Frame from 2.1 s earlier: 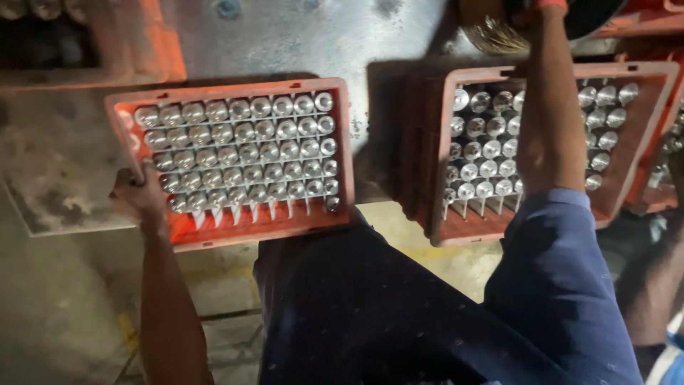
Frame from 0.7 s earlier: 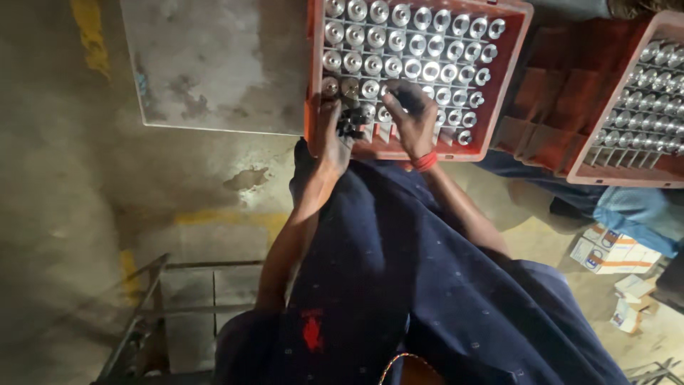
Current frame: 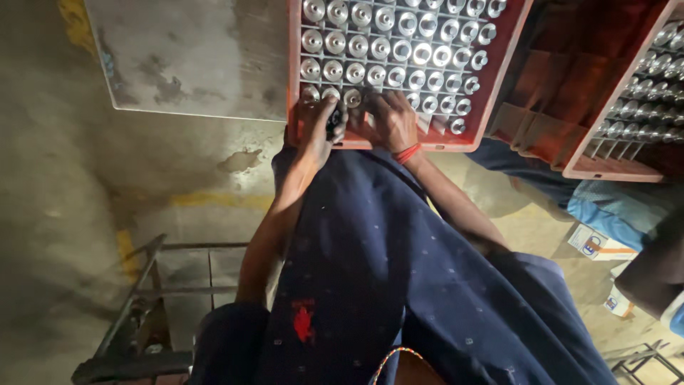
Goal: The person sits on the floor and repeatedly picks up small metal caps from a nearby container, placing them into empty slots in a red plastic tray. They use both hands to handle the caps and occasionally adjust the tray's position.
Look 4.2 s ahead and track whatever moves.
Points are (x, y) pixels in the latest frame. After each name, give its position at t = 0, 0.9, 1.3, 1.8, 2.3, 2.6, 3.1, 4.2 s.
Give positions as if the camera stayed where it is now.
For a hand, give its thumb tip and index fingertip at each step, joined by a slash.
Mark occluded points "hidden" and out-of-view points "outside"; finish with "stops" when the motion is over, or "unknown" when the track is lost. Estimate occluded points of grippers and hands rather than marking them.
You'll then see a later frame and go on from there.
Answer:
handful of small black caps: (335, 120) (333, 106) (332, 107) (327, 100) (332, 96) (343, 98) (335, 90) hidden
left hand: (331, 98)/(339, 109) (336, 80)/(338, 89) (339, 80)/(343, 83) (324, 75)/(331, 85) (336, 68)/(347, 66) (341, 68)/(346, 65) (334, 66)/(340, 65) (334, 74)/(336, 64)
right hand: (368, 115)/(370, 95) (379, 89)/(379, 75) (378, 94)/(376, 72) (392, 61)/(386, 46) (373, 63)/(380, 44) (373, 60)/(375, 51) (382, 39)/(382, 11) (375, 46)/(379, 16)

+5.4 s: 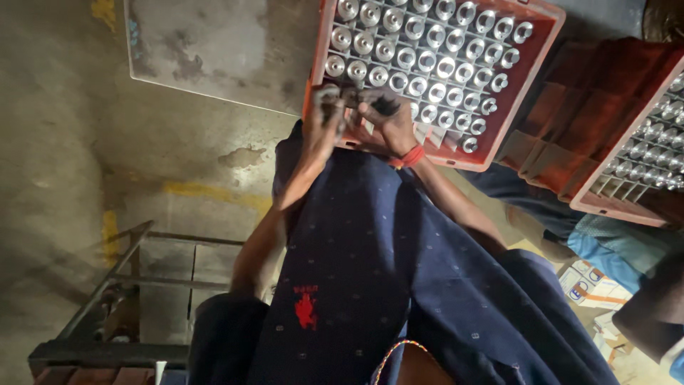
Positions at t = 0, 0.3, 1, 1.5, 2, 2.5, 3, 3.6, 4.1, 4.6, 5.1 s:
red plastic tray of metal cylinders: (425, 73) (425, 73) (425, 73) (425, 73) (425, 73) (422, 67) (394, 69) (397, 73) (401, 76) (420, 66) (429, 54)
handful of small black caps: (344, 113) (315, 118) (309, 115) (307, 119) (311, 120) hidden hidden hidden hidden hidden hidden
handful of small black caps: hidden hidden hidden hidden hidden hidden hidden hidden hidden outside (364, 108)
left hand: (343, 103)/(341, 90) (304, 97)/(312, 101) (302, 100)/(307, 97) (301, 98)/(311, 86) (309, 96)/(314, 94) (308, 58)/(290, 45) (300, 49)/(286, 50) (292, 59)/(283, 62) (300, 59)/(287, 61) (302, 49)/(287, 44) (345, 72)/(361, 65)
right hand: (360, 106)/(360, 111) (350, 114)/(345, 100) (345, 99)/(345, 90) (326, 108)/(327, 95) (347, 76)/(339, 64) (427, 33)/(438, 8) unknown

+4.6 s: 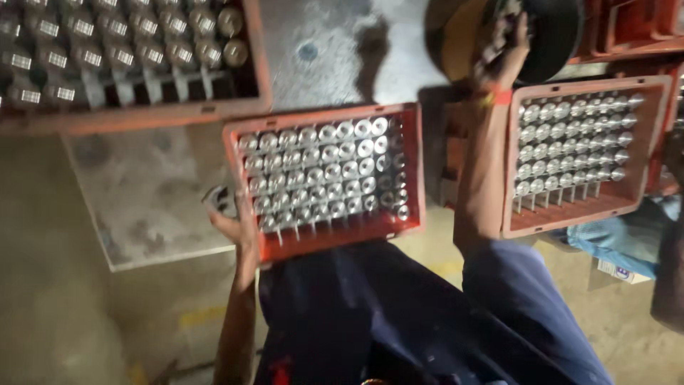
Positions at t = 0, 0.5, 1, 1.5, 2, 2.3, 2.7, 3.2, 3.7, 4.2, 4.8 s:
handful of small black caps: (504, 38) (305, 216) (278, 227) (273, 225) (273, 215) (274, 214) (278, 204) (263, 217) (285, 206) (275, 224) (284, 230)
left hand: (241, 190)/(229, 189) (284, 190)/(294, 179) (264, 209)/(277, 209) (257, 210)/(270, 206) (261, 200)/(273, 193) (264, 199)/(268, 194) (277, 193)/(272, 186) (244, 202)/(256, 206) (279, 200)/(271, 188) (265, 209)/(268, 206) (276, 207)/(286, 215)
right hand: (526, 7)/(500, 20) (280, 223)/(284, 215) (283, 175)/(278, 166) (279, 181)/(272, 170) (280, 164)/(276, 155) (264, 159)/(258, 153) (283, 181)/(280, 189) (256, 133)/(246, 130) (290, 185)/(287, 179) (297, 195)/(289, 187) (318, 192)/(315, 184)

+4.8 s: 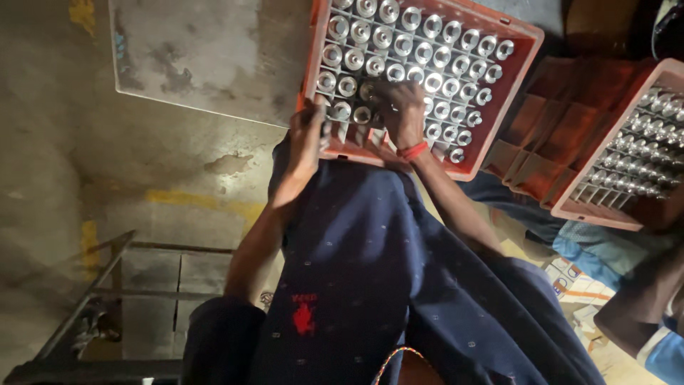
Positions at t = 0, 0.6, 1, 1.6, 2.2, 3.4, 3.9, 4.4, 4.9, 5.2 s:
handful of small black caps: (322, 129) (340, 131) (321, 136) (340, 136) (344, 149) (318, 133) (340, 120) (330, 122) (331, 122) hidden
left hand: (324, 100)/(329, 113) (344, 119)/(339, 96) (316, 114)/(327, 114) (336, 105)/(328, 82) (336, 124)/(342, 125) (308, 106)/(315, 107) (337, 105)/(330, 84) (322, 102)/(324, 96) (328, 94)/(332, 85) (305, 97)/(306, 93)
right hand: (371, 103)/(372, 93) (357, 113)/(352, 112) (358, 76)/(353, 64) (351, 117)/(349, 106) (390, 79)/(391, 72) (365, 36)/(359, 25) (362, 92)/(356, 94) (381, 51)/(375, 41) (363, 84)/(363, 74) (392, 18)/(390, 9)

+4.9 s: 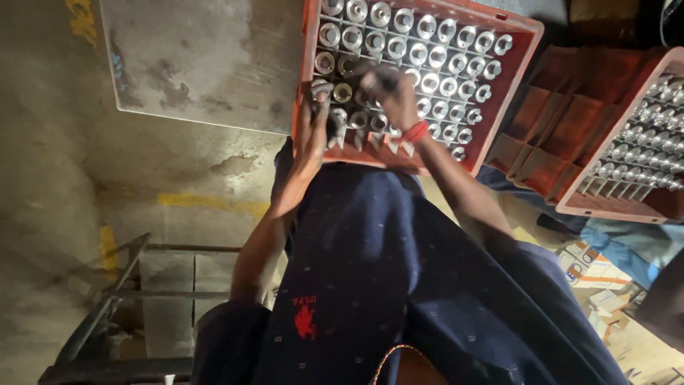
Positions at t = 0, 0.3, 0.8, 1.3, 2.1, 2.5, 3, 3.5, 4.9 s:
red plastic tray of metal cylinders: (409, 81) (409, 81) (405, 79) (374, 90) (400, 84) (405, 78) (405, 78) (405, 78) (336, 81)
handful of small black caps: hidden hidden hidden hidden outside (355, 105) (301, 109) (293, 111) hidden
left hand: (326, 97)/(330, 87) (302, 101)/(304, 97) (297, 65)/(276, 52) (275, 68)/(262, 61) (272, 67)/(252, 55) (334, 83)/(350, 81) (292, 83)/(304, 86) (281, 89)/(295, 94) (250, 69)/(237, 72)
right hand: (360, 85)/(360, 74) (387, 16)/(384, 7) (439, 26)/outside outside outside (353, 84)/(354, 85) (354, 23)/(354, 0) (344, 11)/outside unknown

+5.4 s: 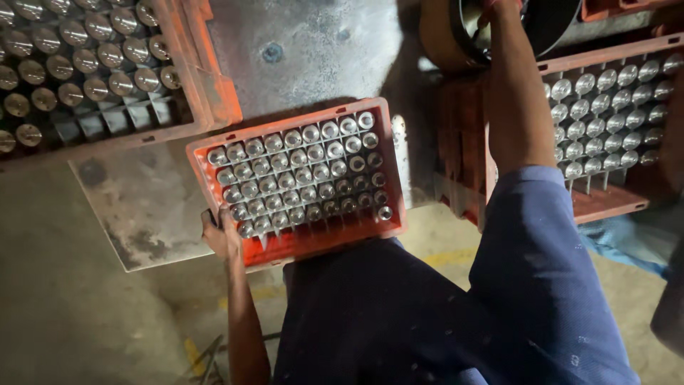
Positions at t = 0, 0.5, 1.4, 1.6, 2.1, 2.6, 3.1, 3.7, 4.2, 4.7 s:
red plastic tray of metal cylinders: (299, 182) (302, 171) (314, 157) (318, 157) (321, 157) (321, 157) (316, 155) (319, 155) stops
handful of small black caps: (217, 218) (218, 206) (222, 188) (223, 186) (224, 187) (225, 189) (225, 190) hidden hidden hidden
beige cylindrical tapping tool: hidden hidden (427, 202) (407, 211) (431, 161) (421, 119) (394, 95) (358, 99) (381, 123) (384, 148)
left hand: (224, 205)/(221, 209) (221, 190)/(221, 197) (234, 180)/(218, 181) (236, 179)/(222, 181) (232, 179)/(220, 179) (233, 179)/(221, 180) (234, 180)/(221, 180) (235, 179)/(205, 179) stops

